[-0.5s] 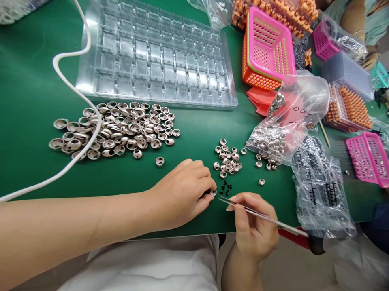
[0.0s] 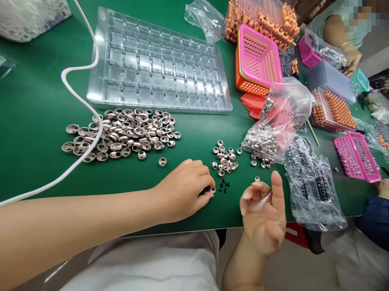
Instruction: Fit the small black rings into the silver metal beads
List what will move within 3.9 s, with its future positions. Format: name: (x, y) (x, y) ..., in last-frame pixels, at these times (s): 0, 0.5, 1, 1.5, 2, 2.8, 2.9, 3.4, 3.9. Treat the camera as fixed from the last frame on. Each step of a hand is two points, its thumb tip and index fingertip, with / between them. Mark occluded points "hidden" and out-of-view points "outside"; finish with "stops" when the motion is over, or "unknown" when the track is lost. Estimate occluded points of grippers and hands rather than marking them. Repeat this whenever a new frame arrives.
metal tweezers: (263, 201) (263, 212) (257, 201) (247, 195) (247, 197) (245, 198) (245, 199) (239, 206) (246, 204)
right hand: (276, 227)/(276, 177) (270, 209)/(241, 199) (263, 191)/(254, 179) (270, 185)/(244, 207) (269, 186)/(243, 208) (265, 188)/(241, 210) (265, 190)/(240, 212) (245, 197)/(230, 217) (266, 196)/(241, 215)

